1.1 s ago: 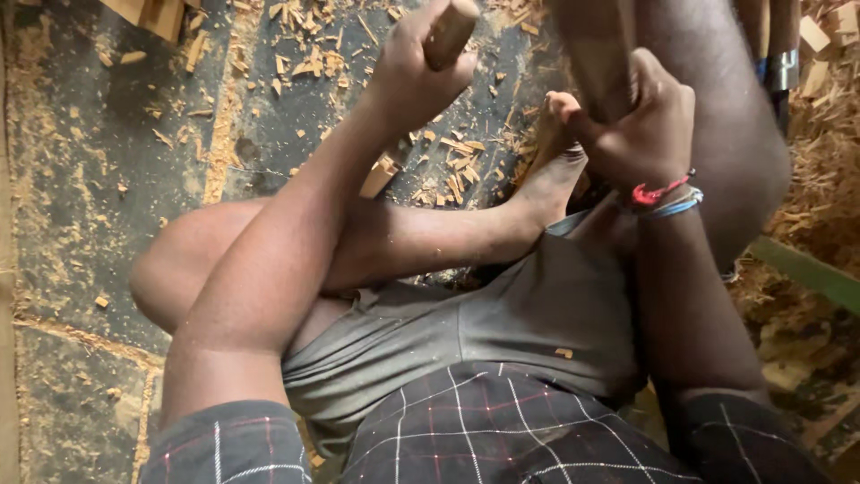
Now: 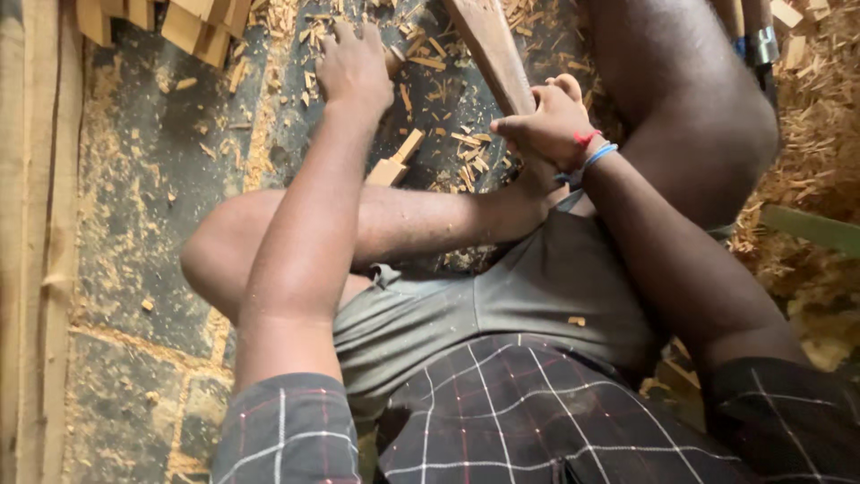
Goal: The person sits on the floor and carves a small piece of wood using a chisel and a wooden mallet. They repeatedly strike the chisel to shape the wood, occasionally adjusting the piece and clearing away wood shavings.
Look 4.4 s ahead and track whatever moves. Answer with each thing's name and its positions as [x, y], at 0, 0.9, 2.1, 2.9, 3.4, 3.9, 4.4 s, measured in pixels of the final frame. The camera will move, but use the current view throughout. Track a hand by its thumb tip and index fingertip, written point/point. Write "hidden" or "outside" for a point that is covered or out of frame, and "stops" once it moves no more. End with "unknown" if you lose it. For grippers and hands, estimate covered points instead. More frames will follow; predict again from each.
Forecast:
wooden-handled chisel: [392, 59] [363, 61] stops
dark wooden mallet: [497, 62] [494, 47] [472, 48] [459, 59] [452, 72] [454, 53] [454, 55]
light wooden piece with tenon ends: [384, 172] [389, 133] [298, 68] [274, 104] [283, 126] [331, 73] [298, 34]
left hand: [390, 87]/[364, 40] [394, 138]/[374, 92] [223, 51]/[252, 20] [181, 86]/[217, 51] [183, 79]/[262, 84] [252, 59]/[286, 29] [249, 49]/[266, 30]
right hand: [494, 128]/[512, 125] [491, 118]/[507, 118] [477, 120]/[502, 97] [473, 138]/[499, 103] [468, 147]/[500, 119] [469, 127]/[492, 95] [467, 121]/[498, 96]

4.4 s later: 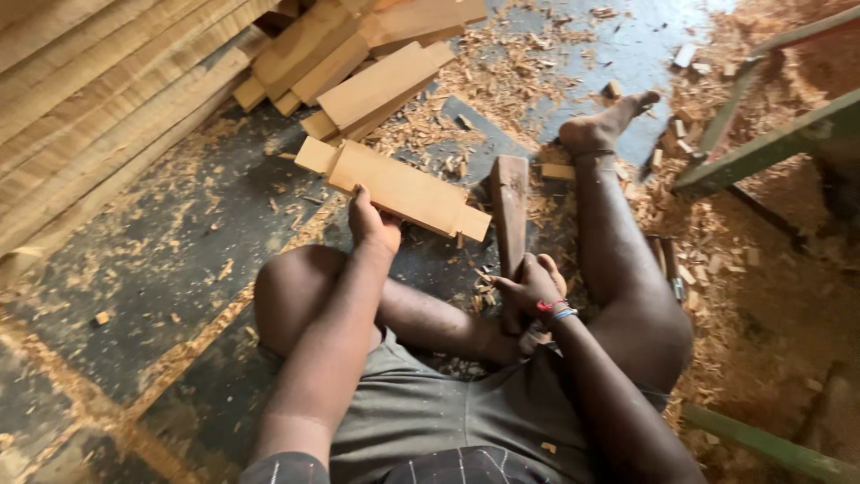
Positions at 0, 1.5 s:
dark wooden mallet: [509, 229] [508, 259]
left hand: [360, 185]/[374, 179] [362, 144]/[396, 148]
right hand: [494, 281]/[520, 271] [388, 94]/[359, 44]

